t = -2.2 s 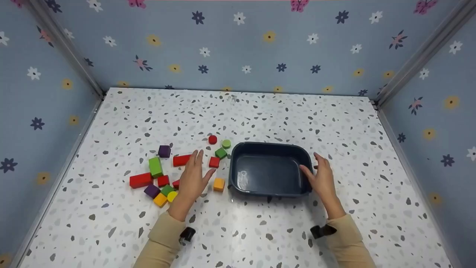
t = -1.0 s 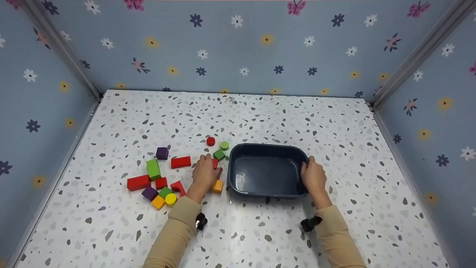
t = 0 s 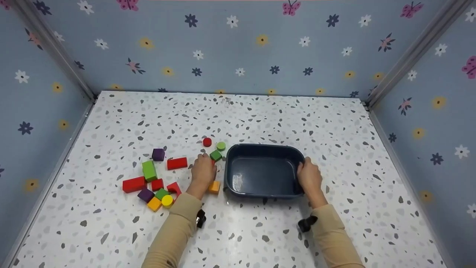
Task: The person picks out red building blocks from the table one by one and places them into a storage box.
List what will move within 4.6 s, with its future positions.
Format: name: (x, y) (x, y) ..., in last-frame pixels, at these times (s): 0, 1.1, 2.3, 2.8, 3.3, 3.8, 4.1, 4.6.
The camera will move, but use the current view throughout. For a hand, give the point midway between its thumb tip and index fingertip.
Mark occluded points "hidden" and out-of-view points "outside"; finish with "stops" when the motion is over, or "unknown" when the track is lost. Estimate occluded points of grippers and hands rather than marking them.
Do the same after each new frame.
red cube block: (212, 164) (213, 163) (243, 170) (246, 176) (248, 182) hidden hidden hidden
left hand: (206, 157) (208, 157) (239, 165) (242, 171) (241, 176) unknown

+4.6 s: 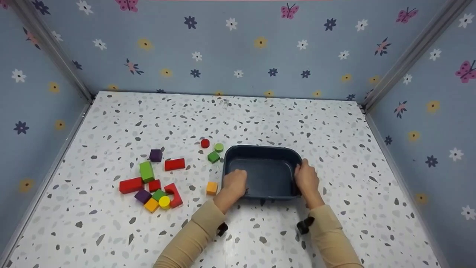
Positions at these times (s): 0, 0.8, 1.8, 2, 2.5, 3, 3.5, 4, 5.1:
red arch block: (175, 194) (175, 194) (175, 194) (175, 194) (175, 194) (175, 194) (179, 195) (180, 195) (197, 187)
left hand: (238, 179) (234, 164) (201, 174) (193, 178) (179, 187) (176, 188) (176, 188) (177, 187) (193, 178)

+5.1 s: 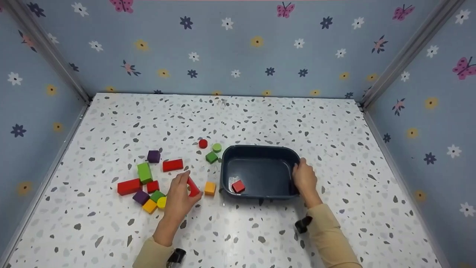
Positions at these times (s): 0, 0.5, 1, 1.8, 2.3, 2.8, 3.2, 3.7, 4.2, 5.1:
red arch block: (193, 188) (208, 183) (223, 177) (241, 176) (246, 178) (250, 179) (252, 181) (253, 183) (253, 183) (250, 179)
left hand: (191, 179) (205, 174) (221, 168) (240, 168) (243, 172) (247, 171) (248, 175) (248, 176) (248, 176) (250, 163)

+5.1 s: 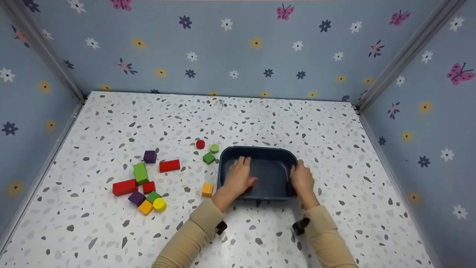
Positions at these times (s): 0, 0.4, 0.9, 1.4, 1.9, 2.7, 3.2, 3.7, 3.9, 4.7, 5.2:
red cylinder block: (200, 144) (200, 144) (200, 144) (200, 144) (200, 144) (202, 144) (203, 144) (204, 145) (204, 145) (206, 147) (212, 146)
left hand: (247, 164) (241, 154) (222, 144) (207, 141) (197, 142) (196, 142) (197, 143) (197, 144) (197, 145) (199, 145) (206, 144)

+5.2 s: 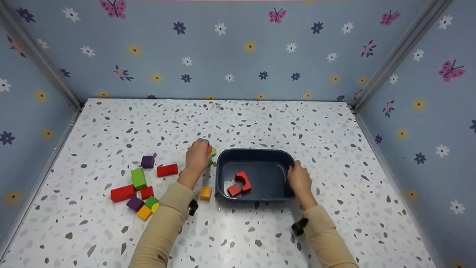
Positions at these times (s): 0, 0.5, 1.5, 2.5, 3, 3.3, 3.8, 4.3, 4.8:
red cylinder block: (209, 149) (221, 149) (238, 161) hidden hidden hidden hidden hidden hidden
left hand: (203, 148) (215, 146) (231, 159) (229, 163) (229, 165) (229, 166) (229, 162) (229, 158) (225, 156)

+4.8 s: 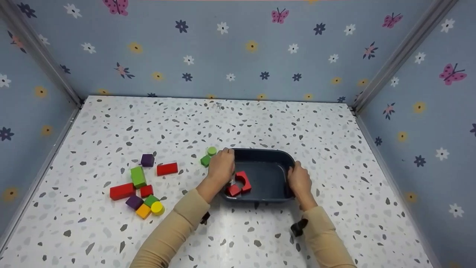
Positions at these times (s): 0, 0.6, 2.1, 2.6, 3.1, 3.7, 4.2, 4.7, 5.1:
long red block: (167, 169) (167, 169) (167, 169) (172, 168) (171, 168) (174, 164) (183, 163) (194, 163) (206, 164)
left hand: (225, 155) (205, 152) (167, 163) (165, 165) (165, 164) (170, 162) (179, 160) (192, 159) (204, 161)

